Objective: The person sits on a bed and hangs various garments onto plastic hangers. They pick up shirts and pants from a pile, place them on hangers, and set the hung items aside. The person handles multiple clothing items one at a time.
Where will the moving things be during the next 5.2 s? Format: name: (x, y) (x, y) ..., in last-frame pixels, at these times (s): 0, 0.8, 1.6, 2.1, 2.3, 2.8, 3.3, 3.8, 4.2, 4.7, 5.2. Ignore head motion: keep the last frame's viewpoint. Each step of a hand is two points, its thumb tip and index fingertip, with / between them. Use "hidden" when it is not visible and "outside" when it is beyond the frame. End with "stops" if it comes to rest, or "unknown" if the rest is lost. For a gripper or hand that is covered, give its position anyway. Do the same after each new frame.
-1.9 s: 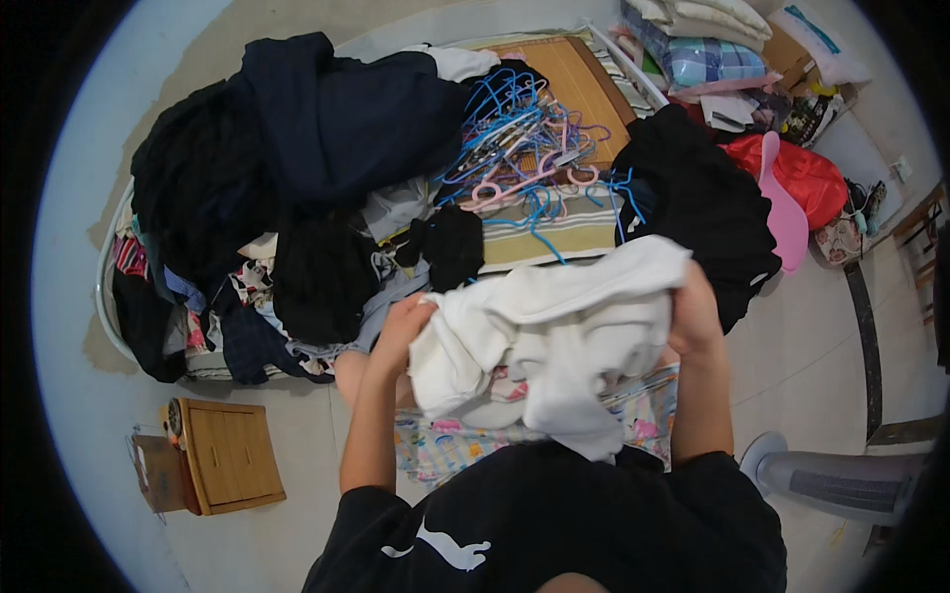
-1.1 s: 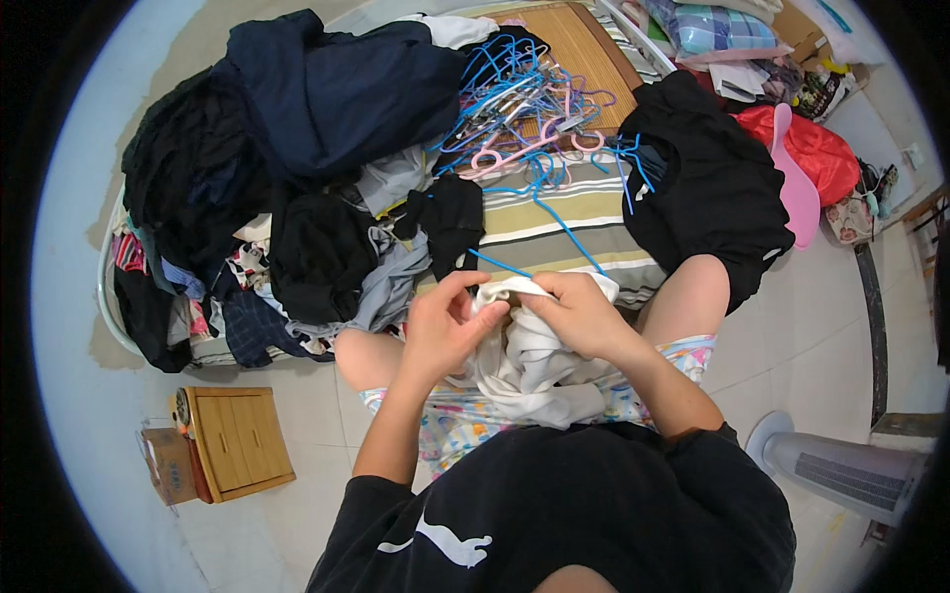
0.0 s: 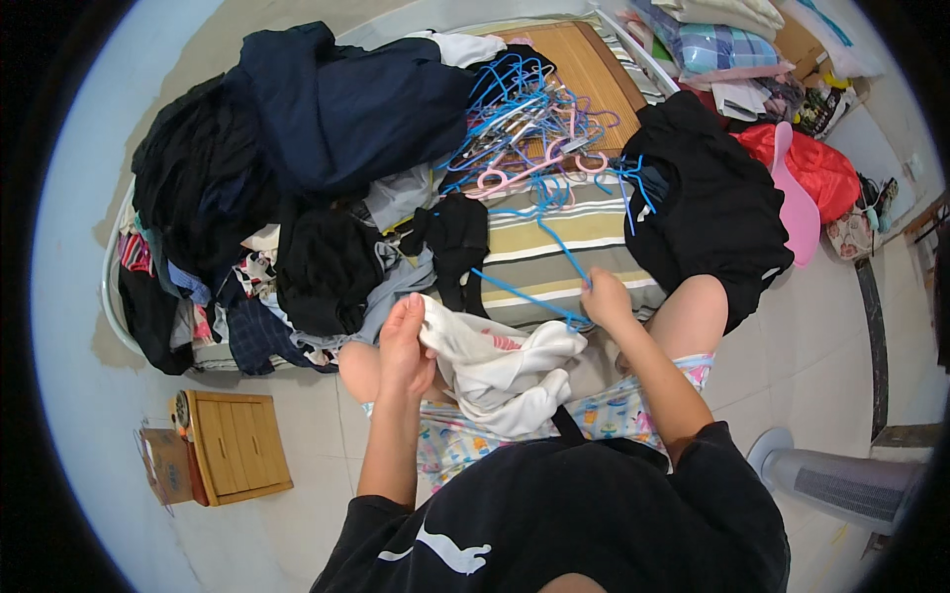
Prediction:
white sweatshirt with pink print: (502, 368) (506, 366) (512, 356) (506, 351) (507, 351) (542, 363) (516, 377) (504, 355) (513, 367) (526, 328) (510, 270)
blue plastic hanger: (546, 264) (605, 235) (579, 242) (601, 299) (599, 296) (541, 329) (491, 336) (387, 311) (462, 319) (494, 236) (396, 141)
left hand: (412, 296)/(424, 303) (451, 277)/(453, 287) (444, 270)/(457, 271) (430, 251)/(441, 255) (434, 253)/(443, 261) (473, 299)/(483, 294) (462, 316)/(443, 330) (366, 290)/(369, 309) (496, 303)/(471, 298) (399, 324)/(384, 339) (308, 284)/(331, 273)
right hand: (583, 287)/(590, 281) (663, 337)/(654, 314) (664, 357)/(647, 348) (712, 411)/(689, 408) (713, 409)/(691, 409) (653, 411)/(631, 412) (562, 325)/(528, 347) (619, 308)/(637, 300) (573, 337)/(587, 322) (632, 276)/(660, 194) (587, 293)/(594, 256)

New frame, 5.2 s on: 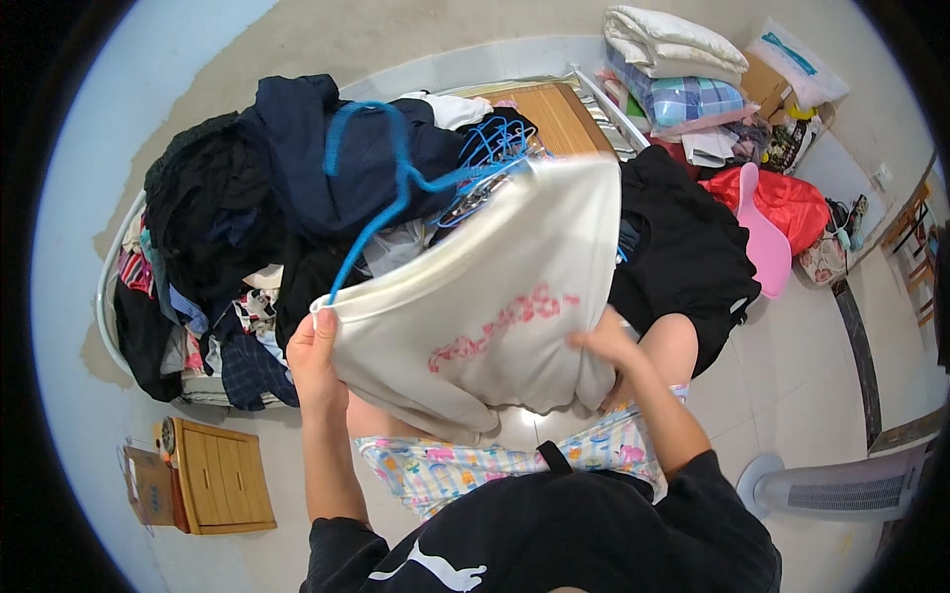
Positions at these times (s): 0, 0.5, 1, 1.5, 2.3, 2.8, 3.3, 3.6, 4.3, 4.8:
white sweatshirt with pink print: (497, 311) (398, 284) (387, 270) (428, 282) (431, 284) (687, 182) (682, 233) (675, 231) (673, 231) (690, 228)
blue plastic hanger: (408, 193) (252, 232) (254, 221) (305, 243) (311, 218) (523, 100) (605, 224) (604, 225) (595, 223) (624, 218)
small black garment: (446, 282) (446, 282) (446, 282) (446, 282) (446, 282) (446, 282) (446, 282) (446, 282) (552, 386) (521, 389)
left hand: (321, 311)/(340, 305) (288, 289)/(308, 273) (295, 316)/(309, 301) (350, 338)/(360, 332) (345, 345)/(359, 336) (534, 245)/(546, 235) (606, 263)/(611, 270) (605, 266)/(598, 268) (596, 266)/(580, 248) (548, 358)/(548, 343)
right hand: (566, 334)/(573, 301) (430, 386)/(441, 350) (520, 237)/(520, 239) (509, 293)/(540, 243) (521, 323)/(530, 311) (807, 239)/(818, 254) (686, 294)/(689, 267) (684, 300)/(713, 281) (566, 363)/(564, 352) (545, 335)/(541, 324)

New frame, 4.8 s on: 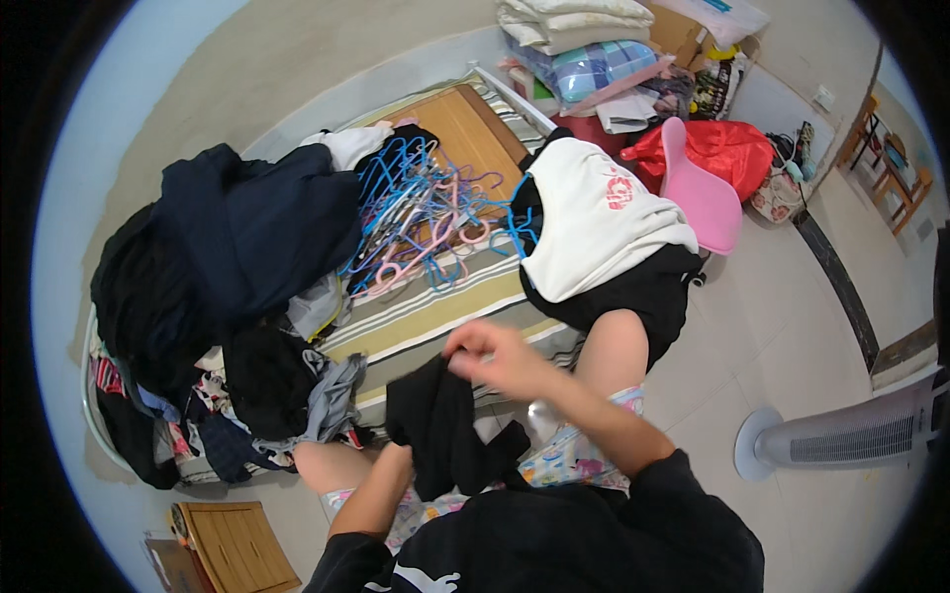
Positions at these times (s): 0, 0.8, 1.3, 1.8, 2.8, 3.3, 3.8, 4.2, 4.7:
white sweatshirt with pink print: (597, 215) (605, 204) (603, 206) (592, 196) (569, 233) (581, 238) stops
blue plastic hanger: (518, 222) (525, 209) (528, 220) (522, 220) (477, 312) (485, 300) stops
small black garment: (445, 427) (335, 334) stops
stack of black tops on hangers: (631, 289) (636, 280) (637, 287) (629, 279) (616, 308) (624, 303) (626, 291) stops
pink plastic hanger: (430, 249) (430, 249) (440, 223) (445, 222) (426, 227) (426, 227) (426, 227) (451, 185) (421, 193)
metal clip hanger: hidden (436, 197) (436, 197) (436, 197) (436, 197) (436, 197) (436, 197) (411, 155) (384, 187)
tangled bunch of hangers: (408, 205) (411, 198) (411, 196) (411, 195) (409, 187) (409, 187) (409, 185) (406, 188) (408, 180)
left hand: (468, 389)/(473, 369) (471, 254)/(452, 222) (458, 255)/(449, 210) (448, 246)/(452, 204) (489, 270)/(472, 232) (496, 255)/(497, 242) (466, 212)/(480, 196) (432, 163)/(423, 163) (363, 211)/(365, 218)
right hand: (456, 368)/(451, 357) (537, 253)/(541, 246) (542, 244)/(547, 239) (531, 248)/(534, 241) (485, 329)/(490, 318) (510, 270)/(508, 243) (499, 274)/(502, 242) stops

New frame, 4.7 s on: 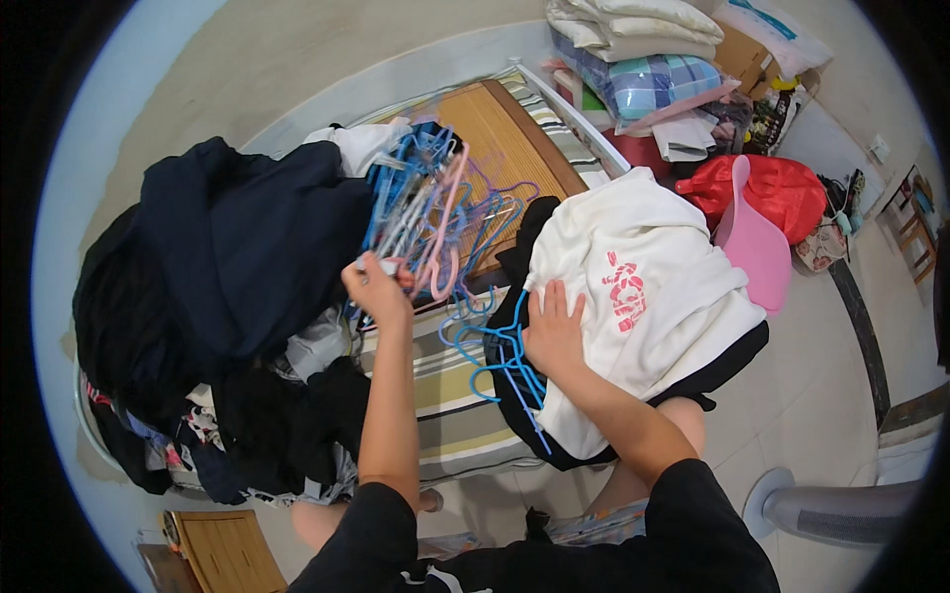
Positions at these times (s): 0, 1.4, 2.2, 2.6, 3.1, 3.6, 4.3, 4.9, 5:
blue plastic hanger: hidden hidden hidden hidden hidden (442, 213) (447, 203) (491, 267) (491, 327)
pink plastic hanger: (445, 230) (491, 312) (492, 310) (492, 312) (475, 324) stops
metal clip hanger: (398, 230) (478, 283) (476, 291) (500, 271) (391, 354) (370, 364) stops
tangled bunch of hangers: (430, 208) (440, 233) stops
left hand: (371, 250)/(374, 258) (455, 303)/(474, 296) (437, 313)/(457, 307) (489, 282)/(502, 281) (374, 407)/(378, 391) (410, 415)/(386, 387) (411, 412)/(403, 379) (358, 368)/(335, 352) (307, 346)/(287, 347)
right hand: (529, 330)/(537, 292) (528, 327)/(537, 291) (526, 326)/(536, 290) (525, 327)/(536, 290) (532, 322)/(537, 290) (565, 305)/(559, 299) (379, 244)/(383, 245) (487, 355)/(483, 337) (483, 393)/(482, 371)

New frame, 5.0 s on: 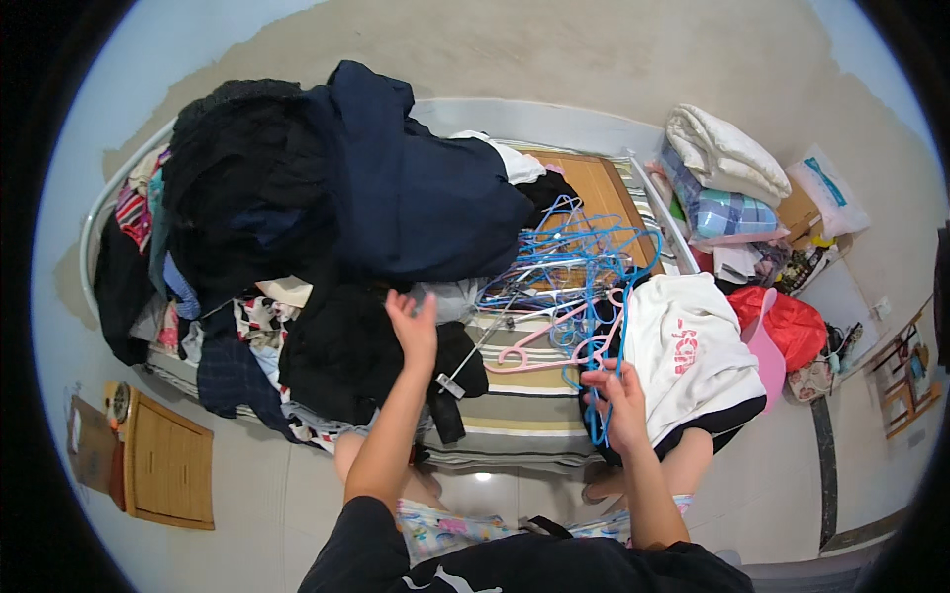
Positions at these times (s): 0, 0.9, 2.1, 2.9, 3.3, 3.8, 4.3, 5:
navy zip jacket: (420, 185) (532, 369) (602, 389) (710, 400) (709, 446) (548, 437) (483, 408) (533, 394)
blue plastic hanger: (612, 334) (646, 322) (741, 464) (713, 433) (697, 373) (571, 376) (482, 339) (500, 314)
left hand: (430, 297)/(397, 290) (514, 539)/(511, 492) (637, 356)/(647, 346) (728, 383)/(760, 370) (629, 574)/(691, 523) (458, 412)/(436, 388) (351, 376)/(337, 355) (352, 341)/(349, 294)
right hand: (604, 374)/(602, 360) (505, 395)/(508, 368) (725, 561)/(728, 536) (680, 507)/(687, 503) (714, 475)/(712, 464) (679, 423)/(676, 407) (570, 402)/(621, 390) (750, 331)/(736, 339)

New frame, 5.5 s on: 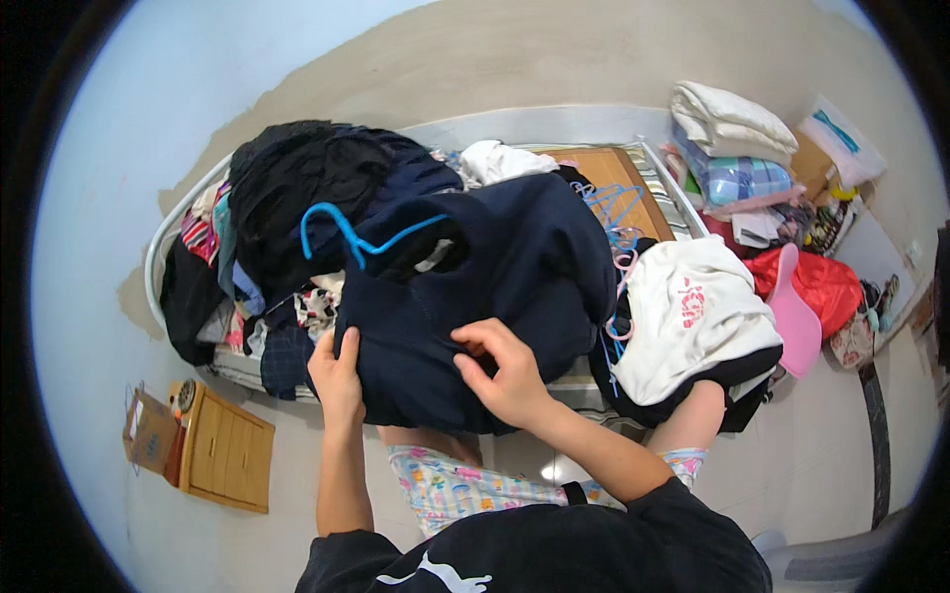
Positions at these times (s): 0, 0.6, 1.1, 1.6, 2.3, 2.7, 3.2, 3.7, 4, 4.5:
navy zip jacket: (475, 304) (366, 351) (408, 361) (414, 352) (362, 344) (375, 353) (343, 280) (734, 242) (757, 261) (690, 323)
blue plastic hanger: (364, 249) (264, 411) (301, 383) (306, 361) (241, 372) (254, 388) (347, 329) (524, 233) (633, 181) (594, 261)
left hand: (350, 329)/(355, 327) (317, 448)/(320, 437) (355, 440)/(347, 427) (336, 440)/(342, 435) (291, 445)/(297, 436) (316, 447)/(318, 438) (334, 395)/(338, 382) (611, 300)/(629, 281) (668, 291)/(669, 279) (609, 328)/(607, 324)
right hand: (460, 363)/(458, 337) (373, 337)/(358, 276) (299, 366)/(325, 361) (325, 360)/(317, 337) (469, 288)/(476, 259) (442, 303)/(443, 271) (477, 236)/(485, 224) (842, 309)/(845, 298) (868, 259)/(882, 258) (718, 362)/(729, 352)

